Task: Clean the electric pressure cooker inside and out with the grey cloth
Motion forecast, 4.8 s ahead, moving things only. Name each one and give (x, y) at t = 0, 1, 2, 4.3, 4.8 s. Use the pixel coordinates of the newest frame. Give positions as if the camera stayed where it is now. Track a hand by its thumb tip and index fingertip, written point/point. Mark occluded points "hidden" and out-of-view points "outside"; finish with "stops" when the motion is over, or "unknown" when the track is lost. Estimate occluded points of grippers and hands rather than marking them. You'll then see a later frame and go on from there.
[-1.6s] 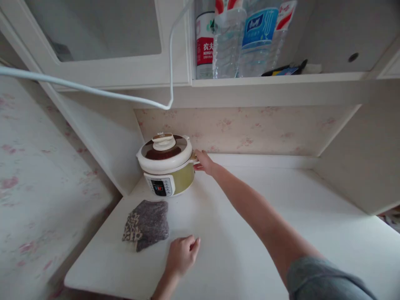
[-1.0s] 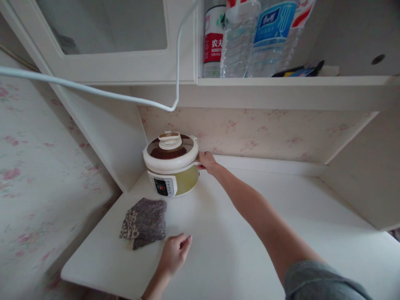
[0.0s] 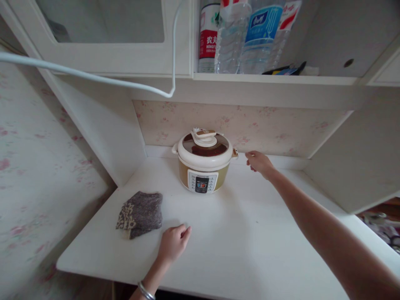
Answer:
grey patterned cloth: (141, 214) (162, 216) (247, 226) (237, 230) (237, 230)
left hand: (189, 226)/(184, 240) (187, 243)/(188, 242) (191, 241)/(189, 250) (183, 189)/(182, 191) unknown
right hand: (245, 154)/(244, 156) (168, 232)/(158, 221) (254, 247)/(247, 228) unknown

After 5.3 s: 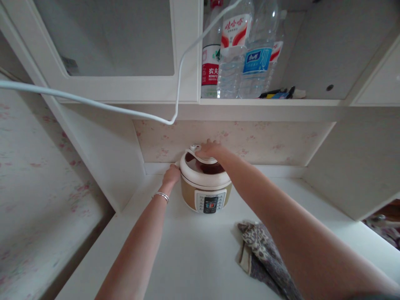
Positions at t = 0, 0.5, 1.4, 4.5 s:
round brown and white cooker lid: (206, 166) (206, 165) (207, 164) (268, 194)
left hand: (177, 167)/(177, 169) (176, 167)/(176, 169) (177, 167)/(177, 169) (193, 163)/(183, 171)
right hand: (193, 157)/(198, 150) (194, 152)/(197, 150) (197, 152)/(198, 152) (288, 205)/(284, 200)

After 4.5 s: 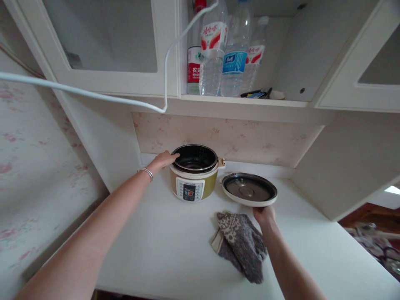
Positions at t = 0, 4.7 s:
grey patterned cloth: (241, 243) (138, 203)
right hand: (263, 199)/(261, 195) (125, 208)/(127, 203)

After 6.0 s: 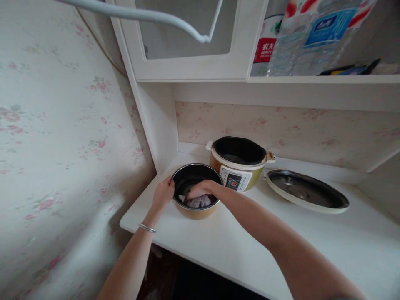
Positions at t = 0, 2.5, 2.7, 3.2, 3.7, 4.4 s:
grey patterned cloth: (198, 200) (187, 185) (192, 201) (186, 190) (203, 196) (233, 211)
left hand: (173, 180)/(175, 177) (172, 180)/(176, 175) (173, 179)/(177, 175) (175, 178)/(178, 175) (173, 179)/(176, 176) (192, 187)/(194, 183)
right hand: (187, 201)/(188, 201) (179, 188)/(178, 183) (189, 206)/(181, 201) (188, 193)/(189, 195) (196, 181)/(197, 180) (239, 209)/(238, 201)

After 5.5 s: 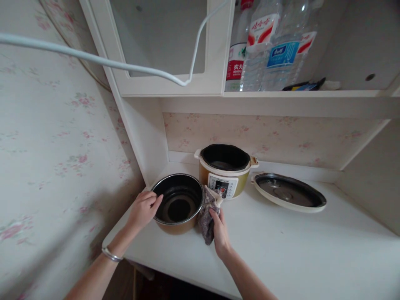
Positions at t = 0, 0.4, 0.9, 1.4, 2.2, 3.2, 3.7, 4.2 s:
left hand: (163, 197)/(159, 208) (202, 215)/(202, 206) (171, 208)/(164, 223) (192, 203)/(191, 202) (166, 195)/(161, 211) (162, 198)/(157, 210) (195, 213)/(193, 208) (161, 199)/(154, 215)
right hand: (212, 209)/(212, 203) (208, 213)/(208, 206) (209, 204)/(209, 198) (207, 207)/(207, 202) (207, 204)/(207, 198) stops

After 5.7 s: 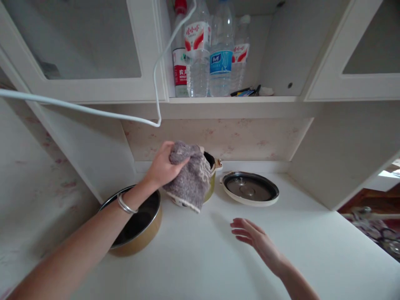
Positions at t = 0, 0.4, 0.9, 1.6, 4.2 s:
grey patterned cloth: (189, 177) (187, 161) stops
left hand: (188, 158)/(183, 151) (191, 152)/(189, 144) unknown
right hand: (245, 219)/(234, 221) (263, 234)/(260, 231) (261, 232)/(259, 230) stops

